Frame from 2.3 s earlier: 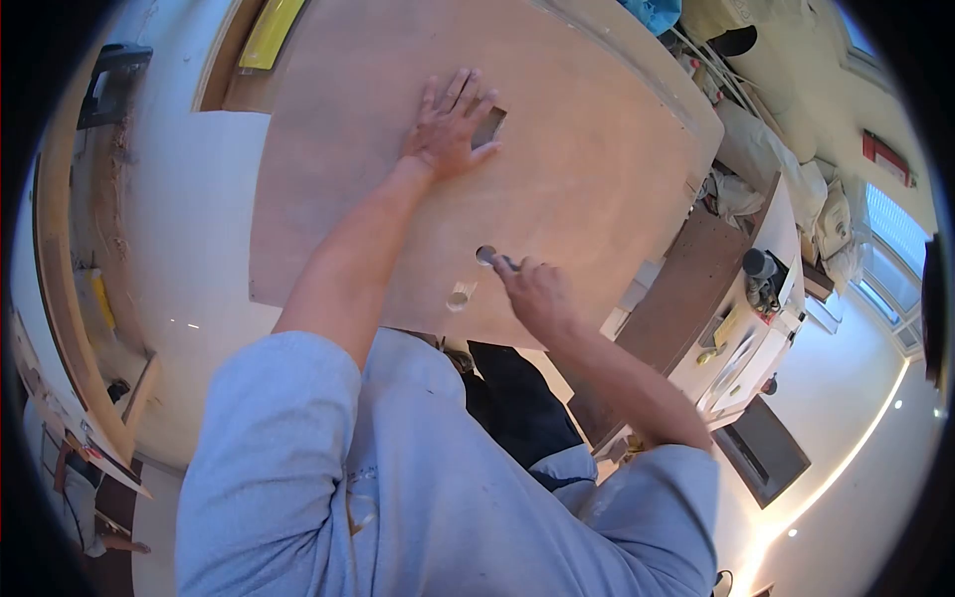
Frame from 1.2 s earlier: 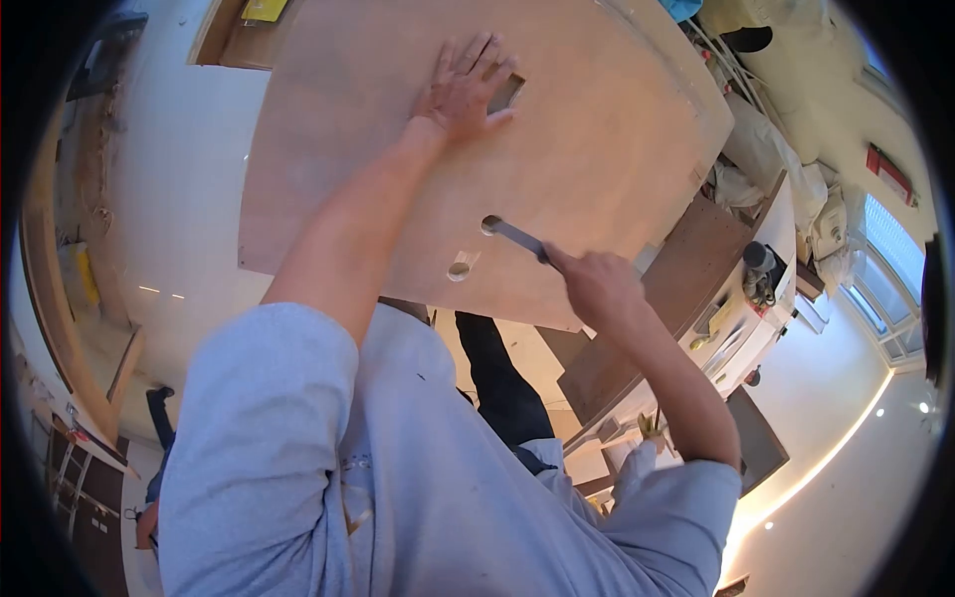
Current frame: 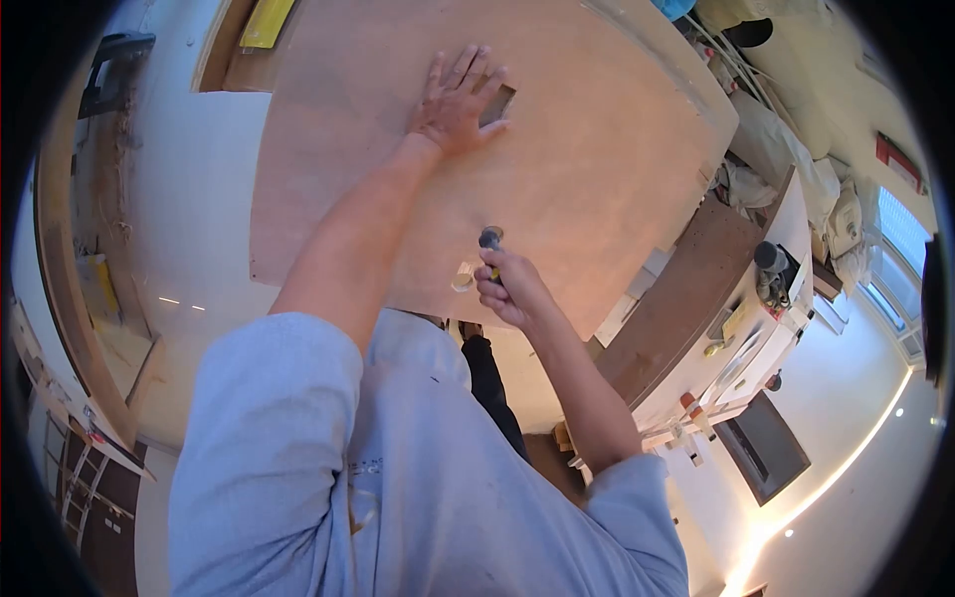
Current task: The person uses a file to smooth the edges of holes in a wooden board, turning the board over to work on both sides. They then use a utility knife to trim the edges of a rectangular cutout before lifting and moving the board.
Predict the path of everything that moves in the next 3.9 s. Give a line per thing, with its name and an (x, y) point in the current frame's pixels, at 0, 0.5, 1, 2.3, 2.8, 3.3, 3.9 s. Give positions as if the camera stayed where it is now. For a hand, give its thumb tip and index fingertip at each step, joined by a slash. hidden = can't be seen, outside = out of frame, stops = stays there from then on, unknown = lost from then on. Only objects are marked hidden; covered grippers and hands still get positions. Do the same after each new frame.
metal file with black and yellow handle: (489, 243) (498, 247) (506, 296) (490, 340) hidden hidden (470, 346)
left hand: (507, 123)/(505, 70) (501, 122)/(500, 70) (505, 134)/(500, 78) (509, 129)/(524, 80) unknown
right hand: (485, 254)/(486, 259) (504, 263)/(499, 264) (521, 353)/(508, 309) (435, 386)/(473, 351) unknown

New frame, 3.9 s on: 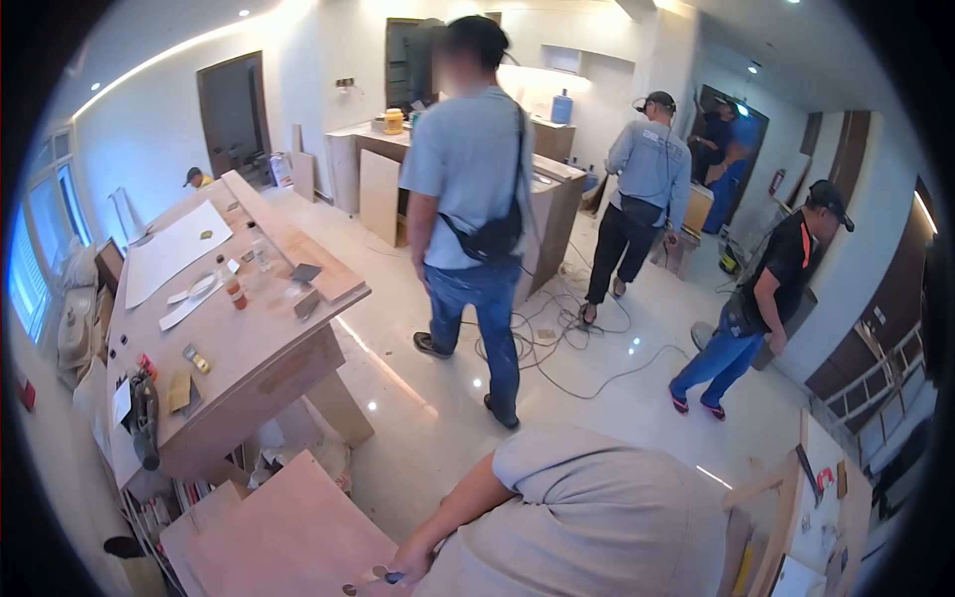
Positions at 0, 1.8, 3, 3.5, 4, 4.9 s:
metal file with black and yellow handle: (376, 579) (357, 573) (326, 582) (327, 582) (340, 585) (356, 586)
left hand: (315, 577)/(295, 589) outside outside stops
right hand: (412, 585)/(404, 578) (385, 558)/(381, 556) (330, 578)/(329, 567) (333, 575)/(333, 577) (338, 566)/(337, 576) (368, 569)/(350, 577)

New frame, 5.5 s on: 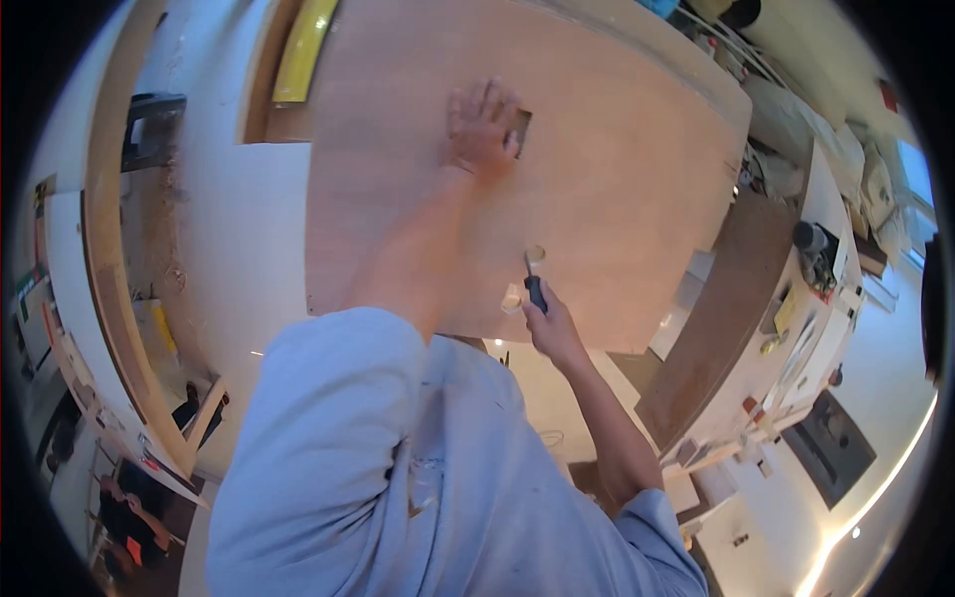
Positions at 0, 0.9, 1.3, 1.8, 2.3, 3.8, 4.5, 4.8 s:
metal file with black and yellow handle: (533, 279) (539, 300) (554, 286) (547, 290) (556, 256) (541, 278) (556, 272) (533, 277)
right hand: (526, 305)/(538, 280) (539, 351)/(542, 327) (584, 354)/(579, 304) (560, 333)/(559, 312) (577, 276)/(577, 263) (544, 307)/(543, 284) (575, 290)/(555, 291) (520, 306)/(513, 298)

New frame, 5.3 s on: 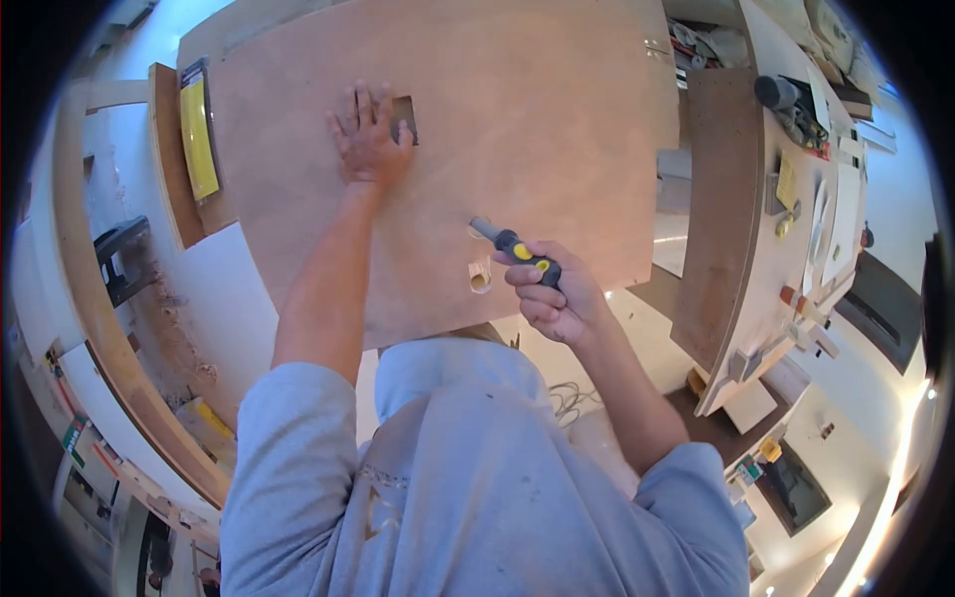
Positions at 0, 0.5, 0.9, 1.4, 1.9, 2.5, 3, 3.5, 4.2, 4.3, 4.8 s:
wooden board with holes: (442, 161) (442, 161) (442, 161) (442, 161) (442, 161) (442, 161) (442, 161) (441, 150) (579, 120) (689, 122) (801, 88)
metal file with black and yellow handle: (500, 239) (485, 218) (471, 255) (505, 245) (492, 230) (529, 286) (569, 377) (567, 306) (596, 330) (601, 334) (591, 351)
left hand: (402, 127)/(388, 88) (404, 130)/(390, 91) (404, 124)/(389, 85) (403, 126)/(388, 87) (400, 121)/(385, 83) (403, 126)/(383, 87) (402, 132)/(386, 94) (251, 248)/(248, 256) unknown
right hand: (525, 243)/(510, 257) (507, 212)/(478, 214) (457, 292)/(451, 283) (547, 273)/(530, 242) (520, 233)/(508, 226) (575, 351)/(567, 324) (525, 414)/(524, 419) (539, 307)/(538, 308) (596, 314)/(588, 316) (600, 327)/(588, 334) (578, 378)/(581, 380)

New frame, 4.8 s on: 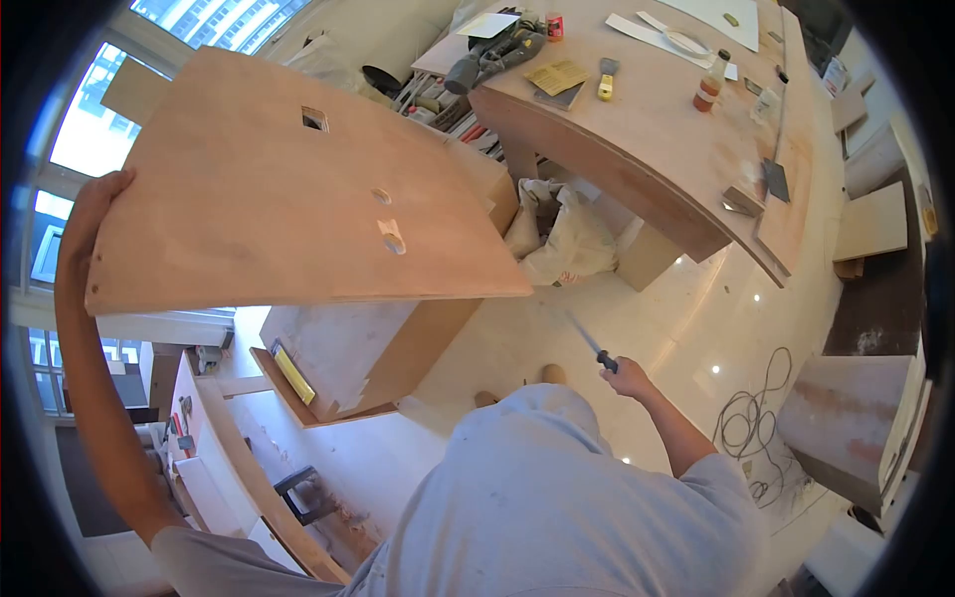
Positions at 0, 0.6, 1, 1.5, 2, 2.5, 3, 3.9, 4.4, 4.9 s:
wooden board with holes: (306, 182) (320, 140) (330, 120) (323, 127) (310, 117) (302, 125) (315, 141) stops
metal file with black and yellow handle: (591, 342) (693, 211) (458, 208) (454, 159) (432, 113) (349, 60) (513, 294) (417, 274) (481, 190) (636, 124)
left hand: (131, 163)/(140, 186) (176, 61)/(164, 64) (203, 45)/(174, 50) (189, 53)/(166, 65) (175, 60)/(158, 70) (178, 85)/(162, 93) (178, 91)/(144, 98) (184, 95)/(138, 94) (184, 98)/(139, 90) (168, 104)/(128, 104)
right hand: (600, 370)/(614, 372) (612, 170)/(611, 160) (409, 198)/(415, 192) (368, 177)/(373, 172) (372, 75)/(385, 62) (312, 91)/(323, 76) (511, 338)/(517, 330) (459, 321)/(460, 300) (516, 228)/(520, 208) (665, 150)/(664, 132)

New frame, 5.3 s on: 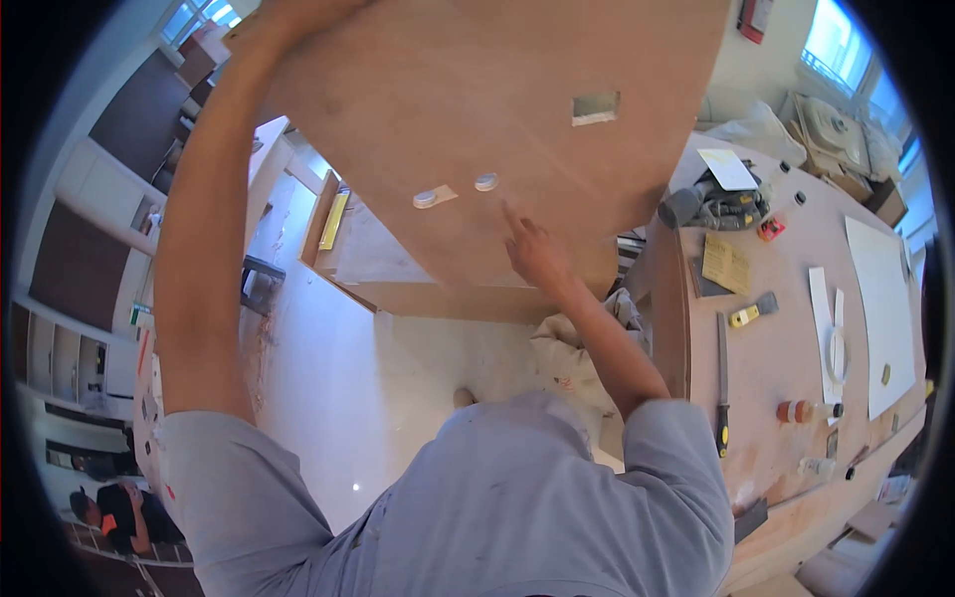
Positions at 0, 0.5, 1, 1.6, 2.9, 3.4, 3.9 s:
wooden board with holes: (500, 112) (483, 112) (464, 113) (505, 102) (455, 112) (438, 113) (417, 114)
metal file with black and yellow handle: (722, 384) (722, 384) (722, 384) (722, 384) (722, 384) (654, 351) (546, 302)
right hand: (514, 241)/(510, 202) (467, 232)/(487, 190) (527, 198)/(493, 173) (481, 231)/(482, 188) (643, 298)/(667, 269) unknown

